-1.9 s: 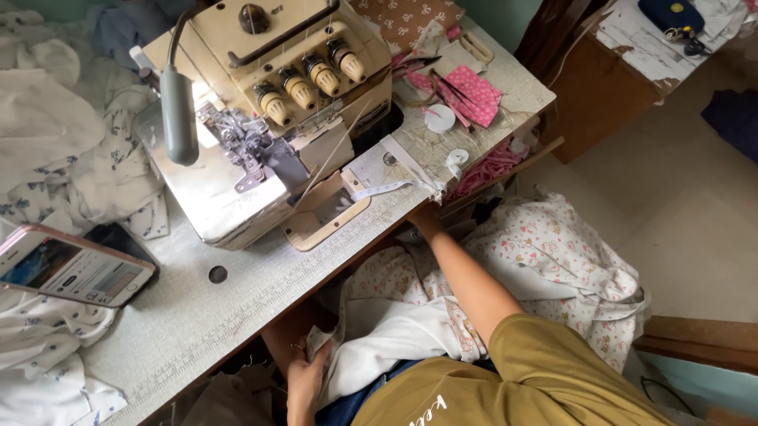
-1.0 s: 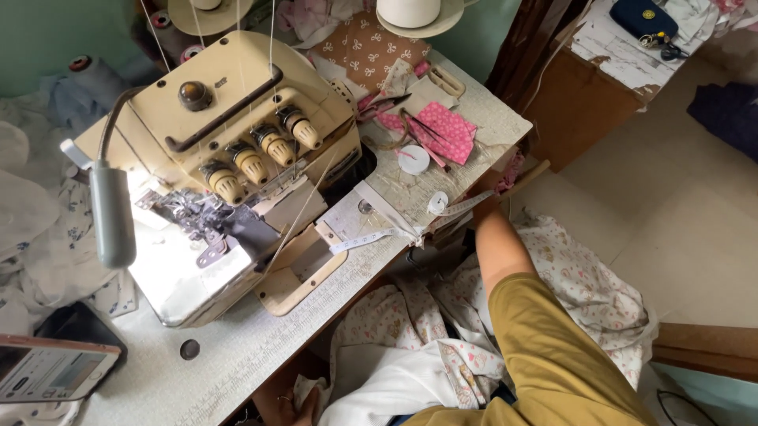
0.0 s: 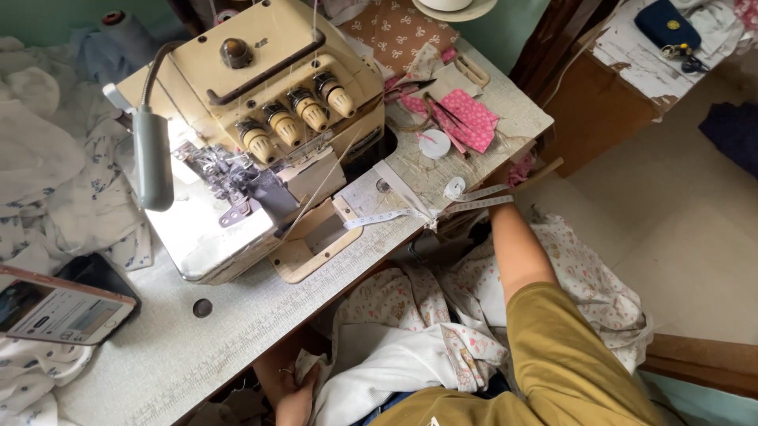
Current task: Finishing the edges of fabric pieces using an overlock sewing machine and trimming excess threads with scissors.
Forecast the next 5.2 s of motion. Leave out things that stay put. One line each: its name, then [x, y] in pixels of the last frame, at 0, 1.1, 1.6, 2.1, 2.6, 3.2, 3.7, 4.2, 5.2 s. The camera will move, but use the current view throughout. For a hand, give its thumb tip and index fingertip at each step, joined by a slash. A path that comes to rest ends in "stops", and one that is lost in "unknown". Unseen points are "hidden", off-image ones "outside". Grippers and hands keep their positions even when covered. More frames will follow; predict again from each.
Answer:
white ribbed fabric piece with floral side: [385, 349] [329, 384] [306, 416] [301, 417] [301, 418] [297, 418] outside outside [180, 362]
left hand: [315, 362]/[292, 362] [261, 384]/[260, 378] [278, 376]/[282, 375] [275, 382]/[279, 375] [275, 386]/[278, 372] [240, 395]/[254, 385] outside unknown
right hand: [494, 147]/[486, 135] [338, 343]/[346, 332] [294, 401]/[290, 384] [284, 387]/[287, 366] [275, 382]/[282, 373] [287, 390]/[289, 382] outside/[240, 422] [250, 391]/[259, 376] [334, 346]/[343, 327]

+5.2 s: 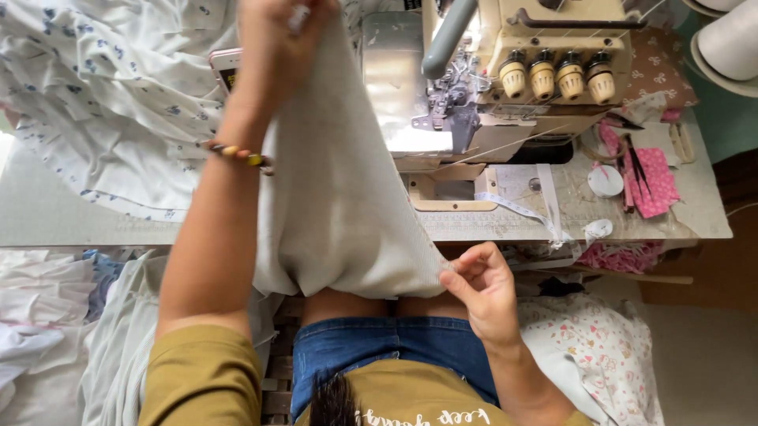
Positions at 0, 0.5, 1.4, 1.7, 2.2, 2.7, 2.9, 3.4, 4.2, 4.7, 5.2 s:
white ribbed fabric piece with floral side: [338, 201] [404, 185] [392, 99] [394, 108] [375, 40] [353, 75] [347, 79] [341, 161] [360, 269] hidden [307, 336]
left hand: [343, 21]/[353, 18] [414, 108]/[400, 121] [431, 317]/[434, 222] [376, 248]/[377, 239] [319, 163]/[343, 151] [316, 102]/[339, 88] [314, 100]/[336, 80] [396, 342]/[397, 315] [380, 274]/[370, 284] [277, 281]/[267, 260] [416, 319]/[409, 318]
right hand: [443, 276]/[462, 267] [427, 347]/[433, 353] [440, 331]/[455, 337] [501, 339]/[512, 340] [451, 271]/[451, 269] [442, 165]/[443, 148] [438, 142]/[438, 130] [418, 223]/[411, 216] [441, 262]/[441, 257] [451, 366]/[440, 352] [464, 308]/[425, 279]

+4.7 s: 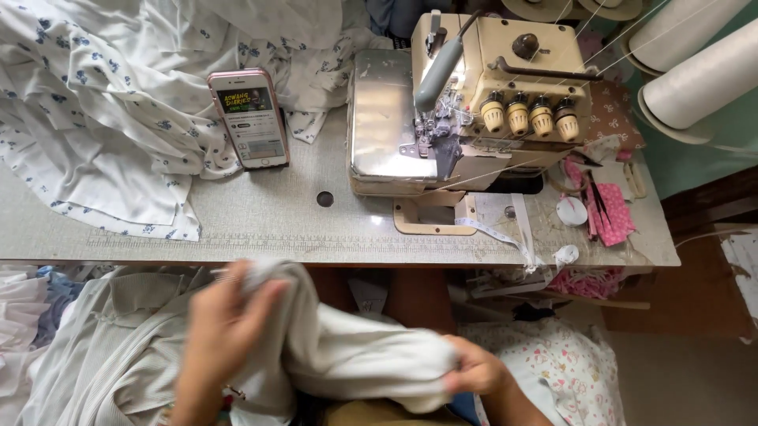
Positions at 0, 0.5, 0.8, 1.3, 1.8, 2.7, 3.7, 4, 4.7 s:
white ribbed fabric piece with floral side: [338, 343] [340, 323] [382, 324] [398, 344] [360, 379] stops
white ribbed fabric piece with floral side: hidden hidden hidden hidden hidden [300, 314] [276, 341] [292, 325] [292, 325]
left hand: [269, 292]/[260, 271] [407, 331]/[400, 330] [270, 265]/[280, 265] [277, 287]/[276, 285] [274, 305]/[272, 322] [238, 292]/[236, 286] [275, 306]/[273, 298] [290, 308]/[291, 298] [294, 312]/[298, 300]
right hand: [440, 378]/[428, 365] [452, 319]/[413, 293] [573, 334]/[595, 335] [489, 322]/[495, 319] [310, 392]/[299, 384] [327, 343]/[321, 347] [295, 333]/[291, 329] [294, 311]/[298, 307] [295, 304]/[303, 302]

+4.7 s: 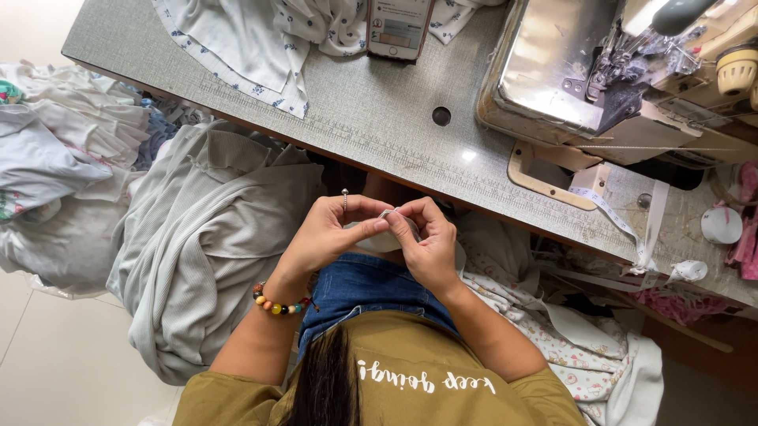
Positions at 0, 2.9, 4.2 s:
white ribbed fabric piece with floral side: [381, 234] [476, 102] [522, 149]
right hand: [389, 215]/[396, 215] [480, 258]/[483, 242] [493, 283]/[488, 279]

